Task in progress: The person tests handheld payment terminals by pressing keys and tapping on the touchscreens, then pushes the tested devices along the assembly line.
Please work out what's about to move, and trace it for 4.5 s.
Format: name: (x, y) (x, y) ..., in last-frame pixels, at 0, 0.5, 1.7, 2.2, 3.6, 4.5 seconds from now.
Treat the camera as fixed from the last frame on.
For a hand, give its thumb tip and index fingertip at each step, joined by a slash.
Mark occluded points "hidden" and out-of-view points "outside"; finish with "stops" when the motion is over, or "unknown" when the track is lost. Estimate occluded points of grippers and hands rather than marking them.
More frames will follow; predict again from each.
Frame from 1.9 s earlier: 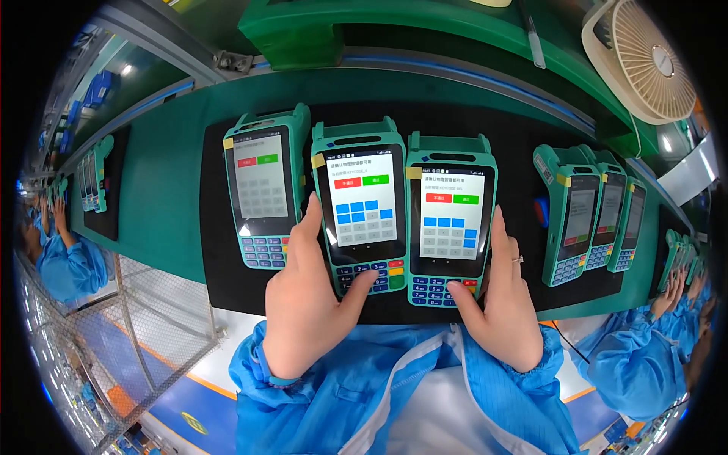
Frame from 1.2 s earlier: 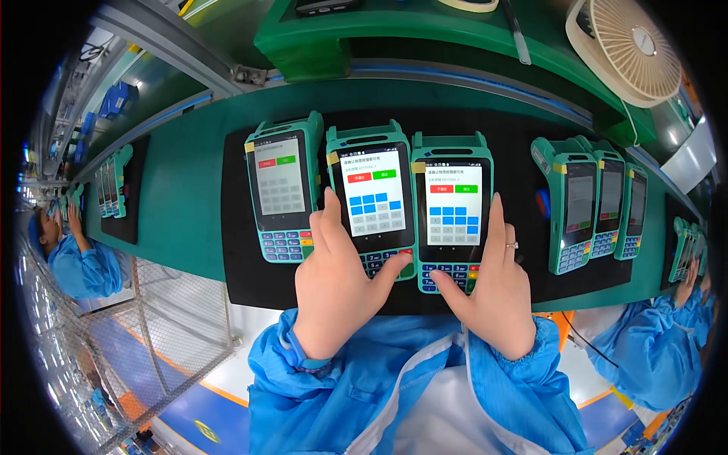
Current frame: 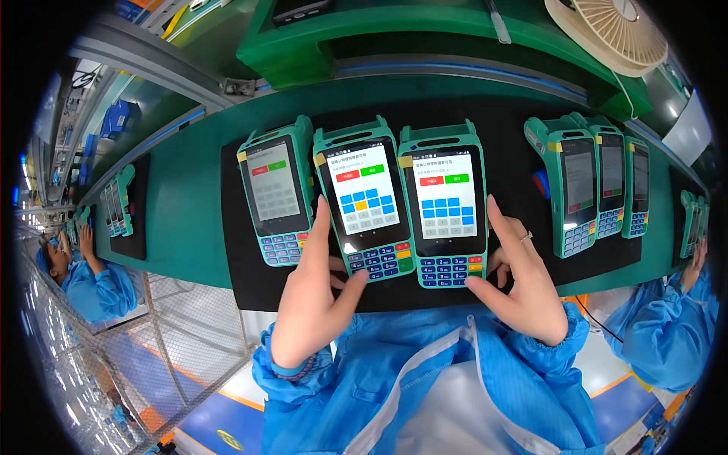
green payment terminal: (445, 204) (445, 207) (438, 207) (443, 211) (453, 213) (423, 206)
green payment terminal: (125, 200) (125, 200) (125, 200) (125, 200) (125, 200) (178, 210)
green payment terminal: hidden hidden hidden hidden (115, 209) (153, 204)
left hand: (363, 276)/(319, 204) (366, 278)/(312, 210) (354, 289)/(314, 212) (382, 282)/(317, 214) (146, 222)/(147, 206) (122, 193)/(119, 188)
right hand: (473, 282)/(489, 202) (460, 283)/(490, 197) (458, 291)/(487, 206) (443, 295)/(489, 209) (469, 276)/(493, 211) (415, 261)/(465, 176)

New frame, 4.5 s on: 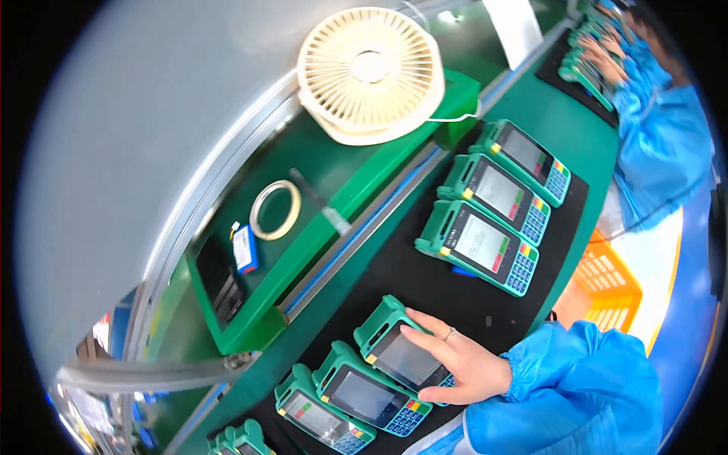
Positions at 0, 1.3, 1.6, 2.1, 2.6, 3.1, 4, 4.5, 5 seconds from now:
green payment terminal: (318, 415) (318, 415) (318, 415) (318, 415) (318, 415) (318, 415) (342, 376) (316, 399) (340, 393)
green payment terminal: (364, 392) (364, 392) (364, 392) (364, 376) (399, 332) stops
green payment terminal: (406, 353) (440, 327) (445, 322) (407, 342) (413, 331) (432, 314) (458, 286) stops
green payment terminal: (253, 441) (265, 436) (274, 442) (299, 443) (296, 447) (306, 432) (323, 404) (331, 396) (335, 408)
green payment terminal: (230, 447) hidden hidden (265, 454) (270, 453) (277, 441) (290, 424) stops
green payment terminal: hidden hidden hidden outside outside (255, 449) (271, 441) stops
black mat: hidden hidden (283, 454) (307, 453) (306, 453) (319, 440) (314, 428) stops
black mat: (438, 313) (438, 313) (438, 313) (442, 316) (469, 290) stops
left hand: (197, 447)/(191, 444) (253, 443)/(257, 441) (247, 453)/(249, 452) outside (244, 431)/(237, 428) (249, 448)/(239, 450) (370, 450)/(331, 444) (356, 427)/(313, 414) (363, 441)/(321, 426)
right hand: (420, 396)/(405, 328) (498, 298)/(454, 278) (515, 296)/(455, 271) (501, 300)/(439, 256) (454, 331)/(437, 272) (461, 322)/(451, 264) (358, 351)/(334, 322) (382, 400)/(340, 370) (415, 392)/(382, 348)

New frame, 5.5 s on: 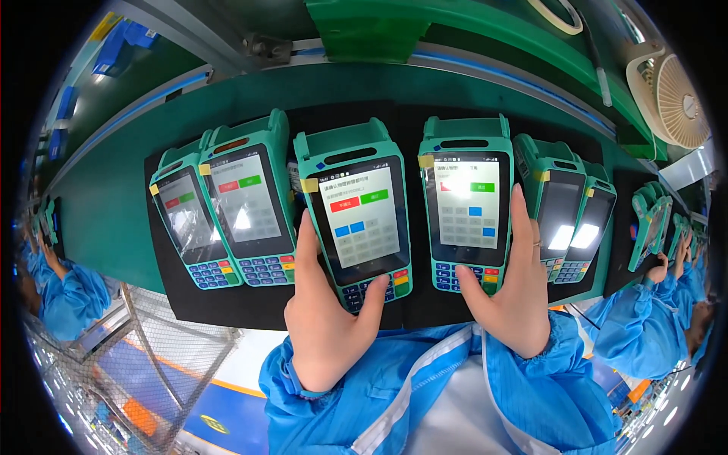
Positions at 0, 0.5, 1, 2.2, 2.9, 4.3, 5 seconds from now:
left hand: (377, 283)/(305, 219) (364, 290)/(308, 218) (366, 291)/(304, 216) (389, 279)/(310, 208) (366, 290)/(305, 216) (367, 304)/(306, 232) (392, 287)/(308, 223)
right hand: (470, 271)/(513, 190) (484, 279)/(511, 193) (482, 280)/(509, 193) (456, 283)/(505, 193) (484, 291)/(504, 203) (467, 298)/(499, 211) (471, 308)/(516, 225)

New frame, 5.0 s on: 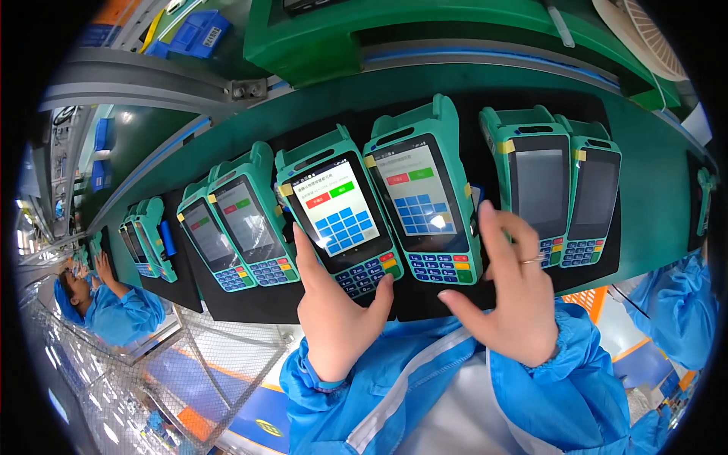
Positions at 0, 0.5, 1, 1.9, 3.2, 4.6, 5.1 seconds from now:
green payment terminal: (421, 193) (440, 188) stops
green payment terminal: (251, 218) (251, 218) (251, 218) (251, 218) (251, 218) (292, 200) (298, 196)
green payment terminal: (210, 234) (210, 234) (210, 234) (210, 234) (225, 224) (283, 201) (282, 196)
left hand: (383, 278)/(293, 228) (474, 284)/(482, 243) (503, 254)/(532, 229) (503, 256)/(511, 220) (194, 228)/(193, 233) (267, 245)/(246, 209) (285, 240)/(242, 201)
right hand: (459, 295)/(487, 204) (575, 257)/(599, 237) (563, 258)/(585, 236) (559, 249)/(586, 216) (602, 250)/(623, 225) (333, 246)/(345, 186) (328, 243)/(346, 180)

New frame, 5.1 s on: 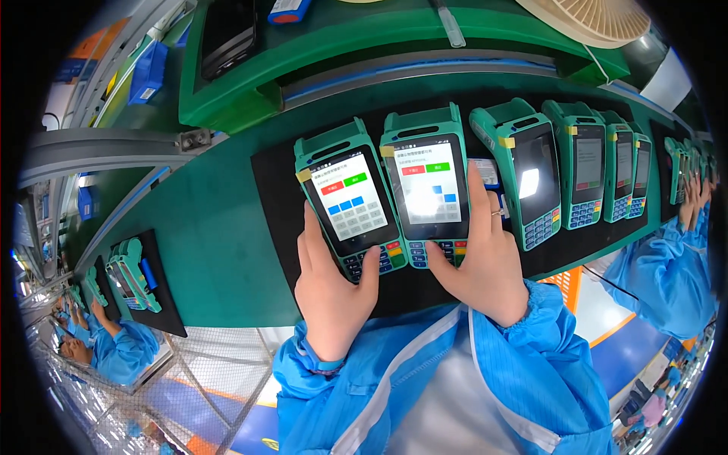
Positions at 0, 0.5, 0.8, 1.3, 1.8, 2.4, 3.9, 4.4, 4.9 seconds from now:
green payment terminal: (527, 173) (527, 173) (527, 173) (527, 173) (527, 173) (527, 173) (533, 175) (517, 176) (469, 187)
green payment terminal: (428, 185) (430, 189) (430, 185) (407, 190) (399, 194) (394, 196) (388, 200) stops
green payment terminal: (350, 200) (350, 204) (349, 199) (319, 206) (313, 211) (308, 215) stops
left hand: (372, 254)/(308, 206) (348, 272)/(312, 215) (358, 266)/(309, 211) (364, 260)/(280, 210) (334, 284)/(280, 227) (353, 272)/(273, 223) (315, 271)/(263, 221) (339, 291)/(262, 241) (340, 281)/(267, 237)
right hand: (437, 247)/(474, 167) (458, 259)/(473, 173) (453, 254)/(475, 173) (410, 262)/(459, 173) (434, 279)/(453, 186) (404, 276)/(452, 185) (459, 263)/(516, 211) (480, 241)/(563, 185) (474, 264)/(513, 221)

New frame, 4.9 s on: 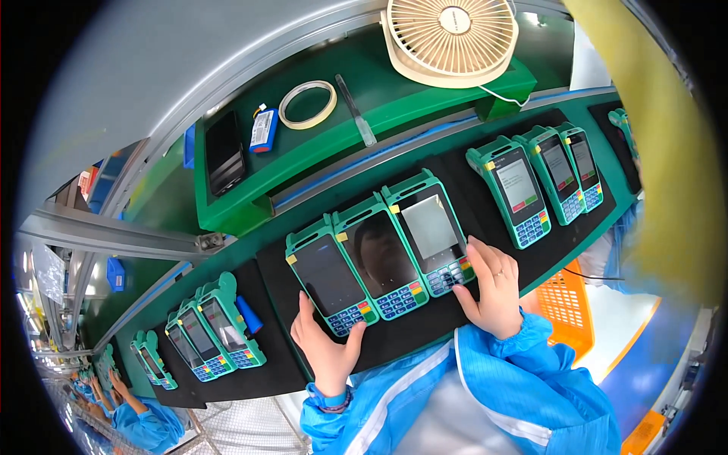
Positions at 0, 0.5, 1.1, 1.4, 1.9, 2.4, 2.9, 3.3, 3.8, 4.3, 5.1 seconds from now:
left hand: (361, 325)/(303, 296) (355, 315)/(299, 290) (344, 313)/(294, 289) (338, 309)/(292, 286) (349, 311)/(293, 287) (347, 313)/(289, 288) (354, 319)/(295, 296) (408, 313)/(413, 290) (388, 323)/(394, 302) (371, 331)/(363, 309) (251, 359)/(223, 355)
right hand: (457, 289)/(469, 247) (451, 296)/(465, 262) (446, 296)/(461, 261) (445, 293)/(461, 257) (444, 297)/(461, 260) (442, 299)/(461, 264) (452, 302)/(469, 267) (461, 291)/(469, 263) (470, 289)/(472, 261) (440, 301)/(442, 267) (450, 280)/(459, 242)

